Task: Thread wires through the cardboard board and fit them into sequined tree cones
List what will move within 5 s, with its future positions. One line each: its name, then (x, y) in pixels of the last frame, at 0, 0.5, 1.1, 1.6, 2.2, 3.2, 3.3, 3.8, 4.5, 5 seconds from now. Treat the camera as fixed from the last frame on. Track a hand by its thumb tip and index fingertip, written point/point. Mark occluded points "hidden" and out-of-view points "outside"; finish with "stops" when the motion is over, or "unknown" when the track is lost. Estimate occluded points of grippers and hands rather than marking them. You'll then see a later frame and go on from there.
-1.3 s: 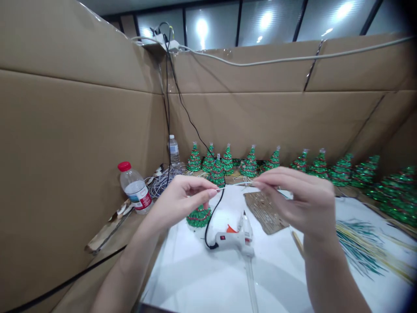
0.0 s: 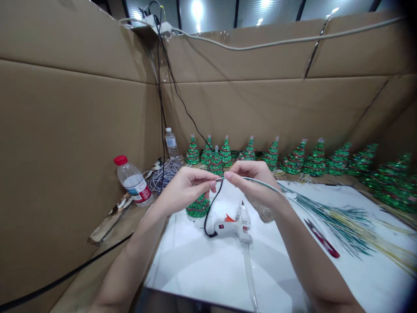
thin green wire: (270, 187) (272, 209) (285, 218) (290, 225) (294, 225) (280, 218) (261, 212) (229, 209) (226, 227) (223, 223)
left hand: (218, 184)/(223, 184) (216, 180)/(220, 177) (219, 183)/(216, 184) (219, 188)/(217, 188) (196, 163)/(221, 183) (197, 171)/(207, 166) (196, 163)/(195, 158) (198, 170)/(200, 170) stops
right hand: (223, 175)/(232, 184) (219, 178)/(222, 185) (220, 176)/(220, 184) (224, 182)/(226, 189) (231, 184)/(233, 191) (227, 182)/(229, 191) (219, 179)/(220, 187) (204, 181)/(204, 187) (203, 186)/(204, 192) (203, 185)/(202, 190)

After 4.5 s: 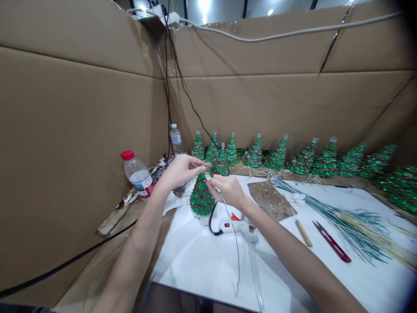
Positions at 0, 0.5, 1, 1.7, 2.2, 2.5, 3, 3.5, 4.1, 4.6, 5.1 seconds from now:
thin green wire: (233, 226) (229, 222) (233, 211) (230, 211) (231, 208) (221, 212) (234, 213) (229, 212) (229, 205) (222, 189) hidden
right hand: (209, 183)/(210, 189) (210, 183)/(208, 187) (206, 179)/(205, 181) (204, 182)/(204, 184) (205, 181)/(205, 181) (206, 180)/(205, 182) (207, 180)/(207, 185) (206, 183)/(208, 186) (207, 181)/(211, 189) stops

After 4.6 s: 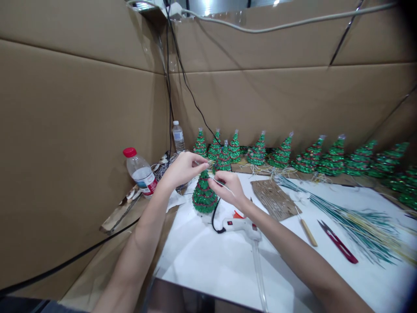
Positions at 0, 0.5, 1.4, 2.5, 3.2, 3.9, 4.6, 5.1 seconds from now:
thin green wire: (225, 187) hidden hidden hidden hidden (203, 230) (205, 233) (207, 236)
green sequined tree cone: (205, 194) (205, 193) (205, 190) (210, 191) (211, 193) (214, 194) (209, 194) (210, 196)
right hand: (211, 179)/(218, 188) (213, 174)/(218, 187) (214, 172)/(216, 178) (220, 171)/(218, 171) (220, 173)/(219, 177) (219, 173)/(219, 175) (217, 177)/(216, 177) (214, 176)/(216, 181)

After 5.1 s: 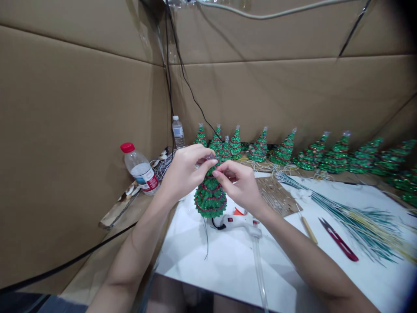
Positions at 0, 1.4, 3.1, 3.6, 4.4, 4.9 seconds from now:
thin green wire: (207, 235) (224, 251) (183, 231) (170, 246) (202, 245) (208, 241)
green sequined tree cone: (210, 194) (216, 204) (172, 190) (169, 195) (191, 199) (194, 201)
white hot glue gun: (242, 221) (242, 221) hidden (255, 207) (284, 180) (282, 173)
left hand: (215, 161)/(216, 162) (216, 158)/(216, 158) (168, 148)/(169, 144) (166, 148)/(169, 144) (197, 156)/(196, 155) (201, 166)/(200, 165)
right hand: (214, 173)/(217, 178) (213, 171)/(200, 171) unknown

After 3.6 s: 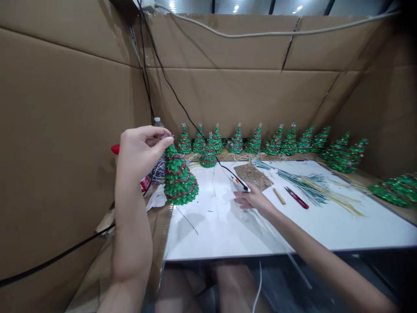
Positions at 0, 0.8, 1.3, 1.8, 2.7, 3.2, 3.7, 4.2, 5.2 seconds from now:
thin green wire: (186, 219) (209, 217) (213, 215) (213, 213) (230, 211) stops
green sequined tree cone: (179, 179) (196, 182) (197, 184) (200, 184) (213, 184) stops
white hot glue gun: (242, 186) (261, 158) (258, 154) (254, 160) (236, 178) stops
left hand: (173, 140)/(173, 137) (196, 146)/(194, 146) (199, 155)/(197, 155) (202, 159)/(200, 160) (212, 164)/(210, 164) stops
right hand: (239, 193)/(238, 184) (258, 174)/(258, 176) (256, 167)/(267, 170) (252, 168)/(257, 163) (233, 184)/(235, 185) (235, 185)/(236, 186) stops

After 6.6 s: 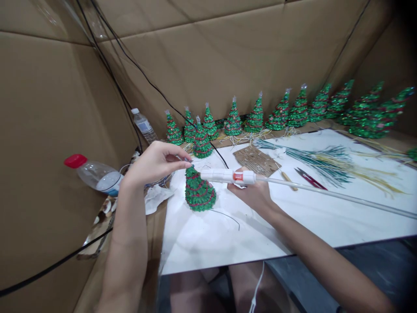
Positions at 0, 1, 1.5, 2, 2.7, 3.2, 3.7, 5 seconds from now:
white hot glue gun: (231, 177) (231, 176) (234, 176) (234, 175) (237, 181) (244, 166) (236, 179) (241, 182)
right hand: (233, 180)/(234, 182) (233, 181)/(237, 183) (234, 180)/(238, 182) (231, 178)/(234, 181) (238, 177)/(241, 180) (251, 167)/(246, 160) (242, 175)/(241, 169) (277, 163)/(279, 162)

